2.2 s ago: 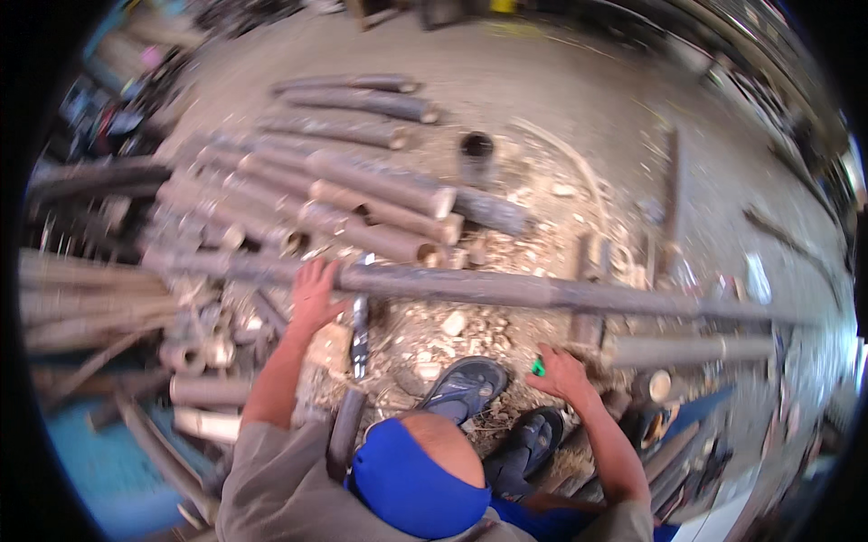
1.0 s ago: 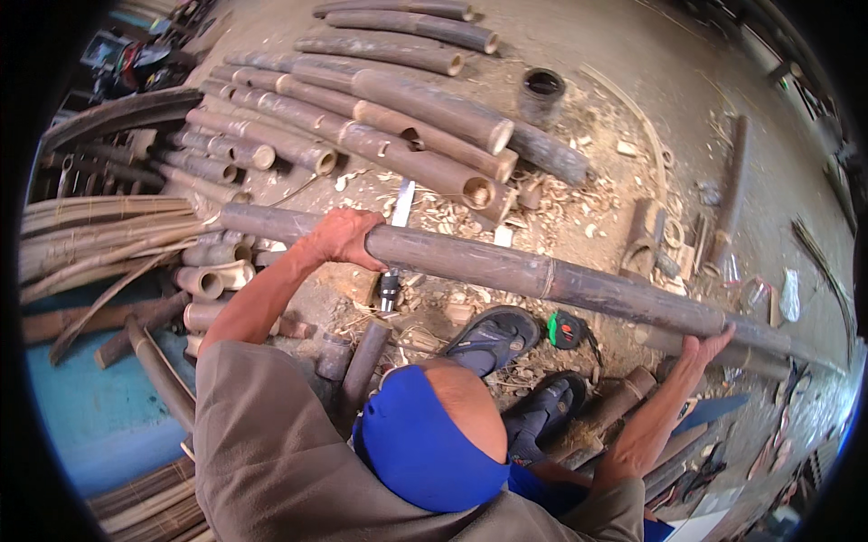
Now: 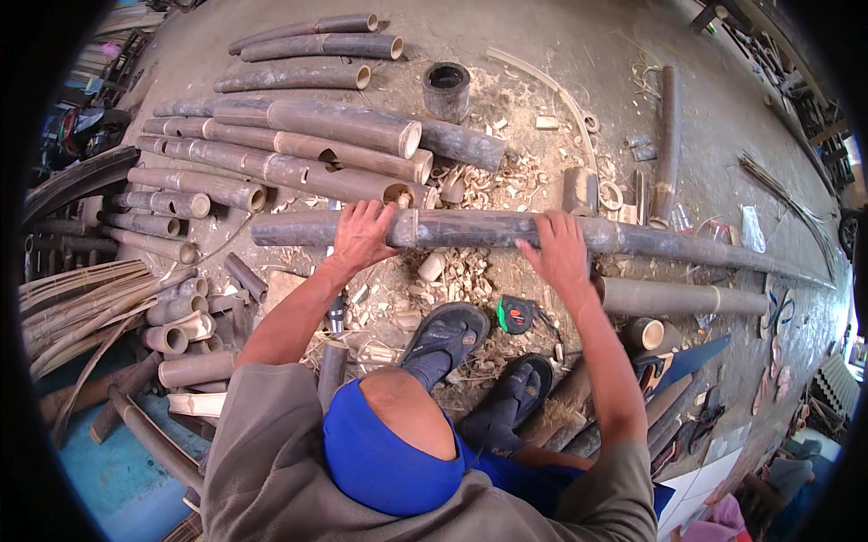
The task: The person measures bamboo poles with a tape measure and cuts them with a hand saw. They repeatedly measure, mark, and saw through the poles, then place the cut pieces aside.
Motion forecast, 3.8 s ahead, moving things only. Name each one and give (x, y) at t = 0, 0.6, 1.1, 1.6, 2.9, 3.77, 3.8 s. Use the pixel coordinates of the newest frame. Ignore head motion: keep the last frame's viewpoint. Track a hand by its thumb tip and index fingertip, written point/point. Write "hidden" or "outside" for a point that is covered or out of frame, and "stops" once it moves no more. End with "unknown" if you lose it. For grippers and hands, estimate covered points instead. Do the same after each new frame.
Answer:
long dark bamboo pole: (604, 236) (612, 251) (591, 259) (644, 267) stops
green and black tape measure: (514, 314) (509, 315) (530, 301) (481, 306) (602, 264) (615, 264) (616, 265)
left hand: (397, 251)/(394, 205) (392, 264)/(391, 220) (390, 271)/(384, 224) (470, 297)/(470, 293) (250, 233)/(252, 237) (531, 266)/(525, 235) (537, 268)/(532, 237)
right hand: (516, 247)/(539, 220) (494, 329)/(507, 291) (541, 284)/(517, 274) (471, 317)/(479, 279) (589, 267)/(596, 255) (595, 264)/(612, 264) (597, 263)/(614, 264)

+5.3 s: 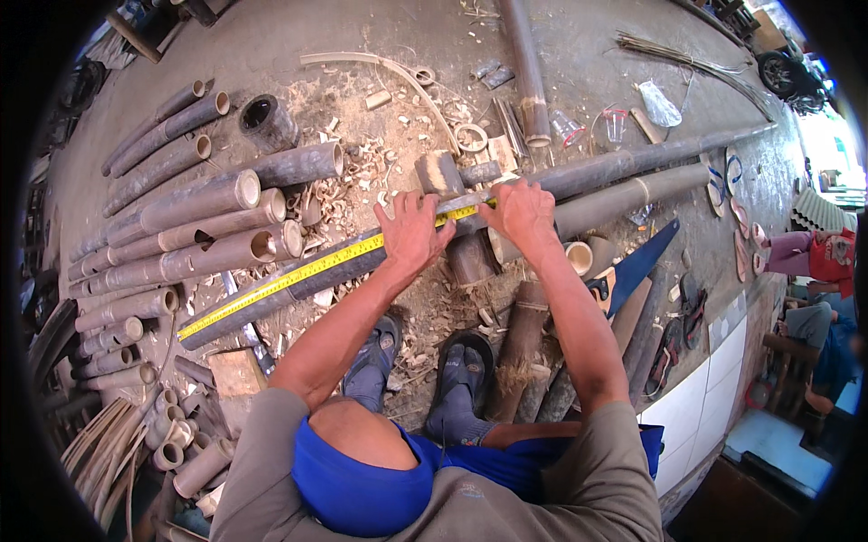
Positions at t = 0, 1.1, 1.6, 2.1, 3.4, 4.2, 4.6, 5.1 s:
long dark bamboo pole: (549, 184) (570, 184) (582, 178) (566, 179) (538, 189) stops
green and black tape measure: (502, 201) (434, 190) (572, 325) hidden (553, 357) stops
hand saw with orange and black handle: (628, 272) (628, 272) (628, 272) (628, 272) (473, 315) (436, 223) (436, 219) (431, 215)
left hand: (451, 227)/(433, 198) (456, 229)/(440, 207) (446, 218)/(416, 209) (413, 221)/(388, 219) (421, 221)/(397, 212) (422, 223)/(398, 215) (420, 256)/(396, 217) (421, 257)/(397, 220)
right hand: (482, 209)/(498, 197) (413, 199)/(417, 188) (537, 318)/(543, 300) (526, 348)/(552, 325) (482, 379)/(501, 340) (449, 292)/(465, 254) (450, 289)/(465, 253) (444, 284)/(463, 248)

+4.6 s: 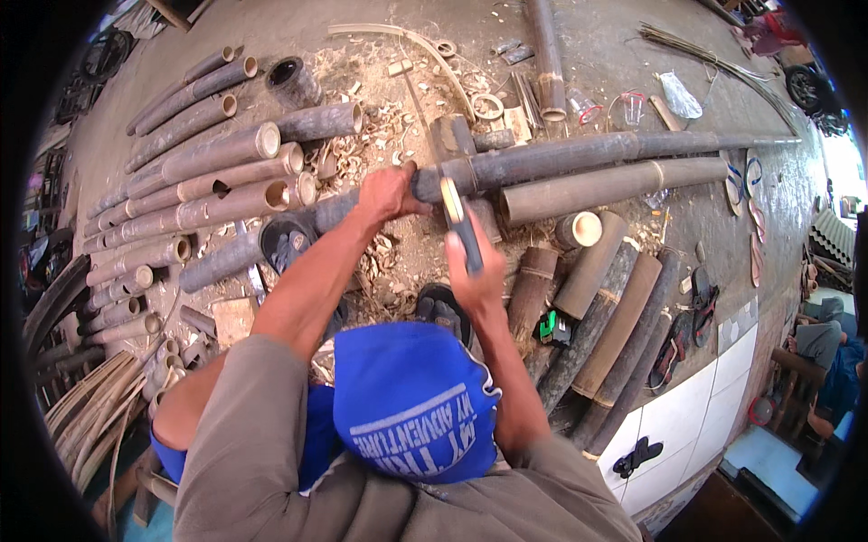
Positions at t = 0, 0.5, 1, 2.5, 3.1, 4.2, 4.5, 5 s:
long dark bamboo pole: (549, 159) (546, 160) (545, 161) (524, 162) (533, 159) (546, 157) stops
hand saw with orange and black handle: (442, 176) (437, 172) (437, 178) (453, 234) (474, 304) (457, 253) (461, 278) (462, 279)
right hand: (450, 242)/(469, 210) (445, 237)/(467, 205) (446, 250)/(463, 217) (467, 306)/(481, 276) (481, 380)/(499, 344) (462, 321)/(478, 288) (466, 347)/(482, 315) (467, 348)/(483, 317)

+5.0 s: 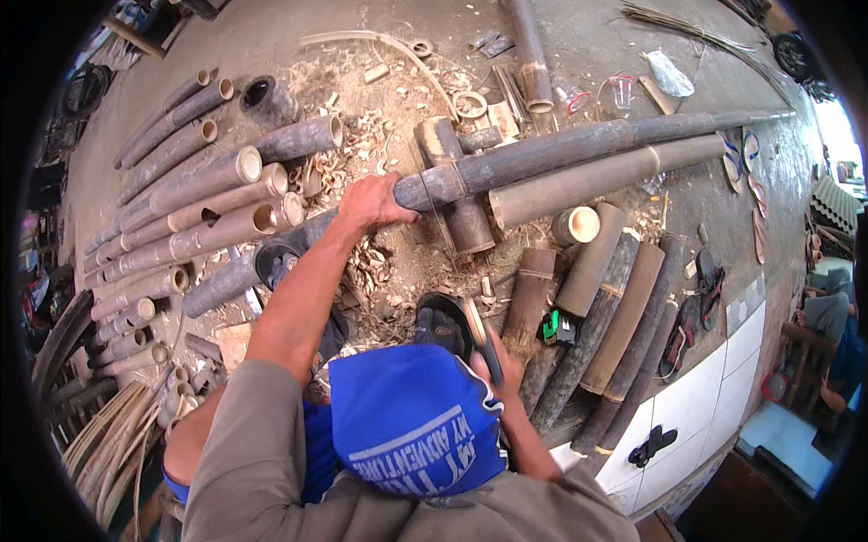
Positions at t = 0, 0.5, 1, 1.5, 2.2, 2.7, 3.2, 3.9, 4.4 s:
long dark bamboo pole: (536, 157) (534, 156) (537, 155) (539, 154) (545, 155) (601, 132) stops
short dark bamboo section: hidden hidden hidden hidden hidden (302, 243) (255, 255) (143, 176) (155, 161)
hand saw with orange and black handle: (462, 289) (469, 308) (464, 294) (468, 296) (449, 238) (476, 233) (532, 203) (512, 183) (561, 194)
left hand: (412, 222)/(394, 188) (413, 221)/(398, 186) (412, 222)/(396, 189) (416, 222)/(401, 186) (419, 224)/(406, 185) (379, 238)/(374, 195) (350, 254)/(350, 208) (215, 165)/(204, 143) (295, 145)/(287, 127)
right hand: (473, 356)/(488, 324) (478, 369)/(495, 336) (477, 363)/(492, 332) (479, 369)/(495, 339) (457, 298)/(472, 265) (515, 330)/(528, 293) (571, 296)/(583, 261) (569, 269)/(589, 245) (603, 275)/(625, 259)

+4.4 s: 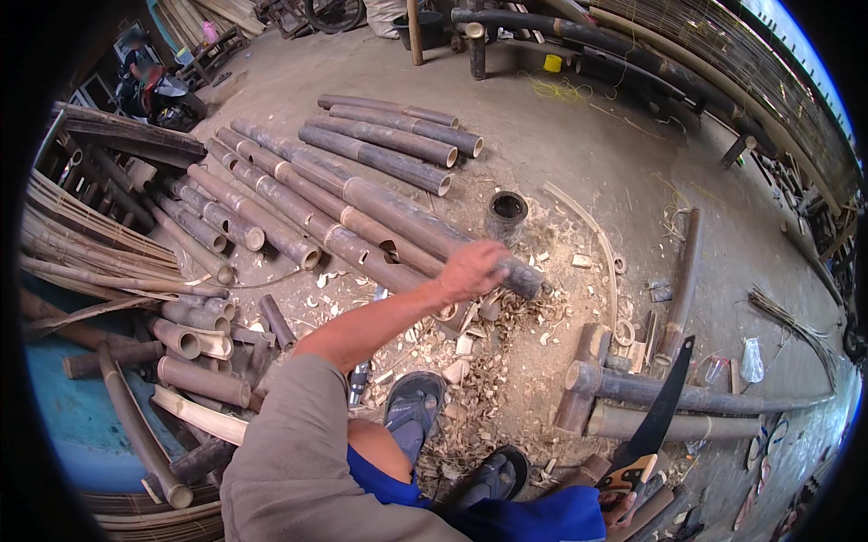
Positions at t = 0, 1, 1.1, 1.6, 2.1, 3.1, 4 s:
long dark bamboo pole: (692, 398) (696, 399) (695, 397) (698, 398) (700, 398) (649, 390) (673, 395)
hand saw with orange and black handle: (651, 431) (656, 481) (659, 476) (656, 479) stops
left hand: (506, 273)/(509, 254) (579, 378)/(589, 343) (578, 379)/(588, 345) (576, 391)/(593, 358) (568, 394)/(586, 363) (506, 382)/(513, 352) (487, 376)/(501, 337)
right hand: (637, 491)/(654, 487) (602, 479)/(626, 481) (600, 477)/(624, 481) (604, 474)/(629, 473) (569, 448)/(596, 437) (553, 433)/(582, 421) (545, 424)/(583, 414)

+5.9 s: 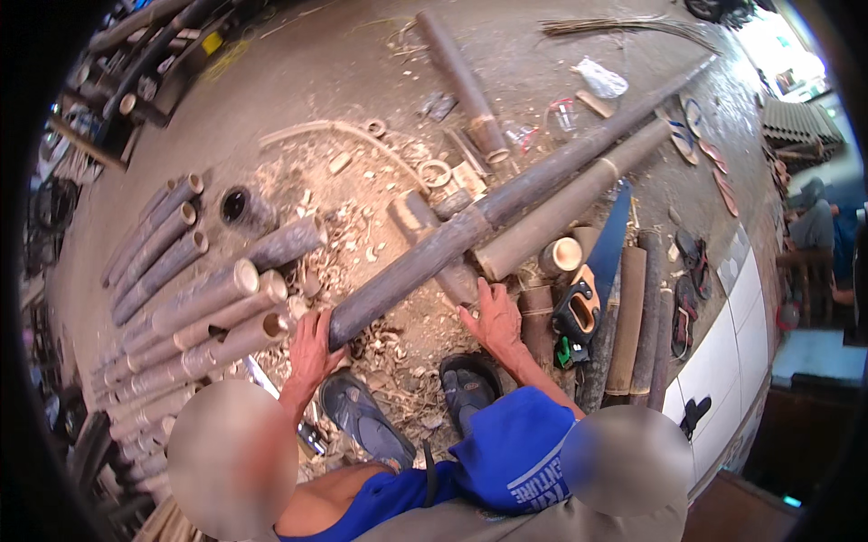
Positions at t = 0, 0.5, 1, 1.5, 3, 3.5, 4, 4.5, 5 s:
long dark bamboo pole: (499, 206) (503, 197) (527, 170) (538, 168) (548, 162) stops
hand saw with orange and black handle: (601, 264) (601, 264) (601, 264) (609, 259) (467, 317) (432, 280) (427, 275) (429, 275) (418, 258)
left hand: (345, 352)/(327, 310) (356, 336)/(344, 293) (393, 298)/(376, 248) (392, 299)/(367, 262) (400, 242)/(396, 249) (402, 238)/(400, 249) (402, 238)/(400, 248) (421, 274)/(395, 249) (421, 275)/(400, 249)
right hand: (462, 313)/(483, 281) (462, 305)/(484, 269) (530, 297)/(554, 270) (575, 312)/(605, 290) (496, 377)/(502, 339) (462, 342)/(468, 305) (460, 337)/(466, 298) (459, 333)/(464, 295) (447, 308)/(452, 274)

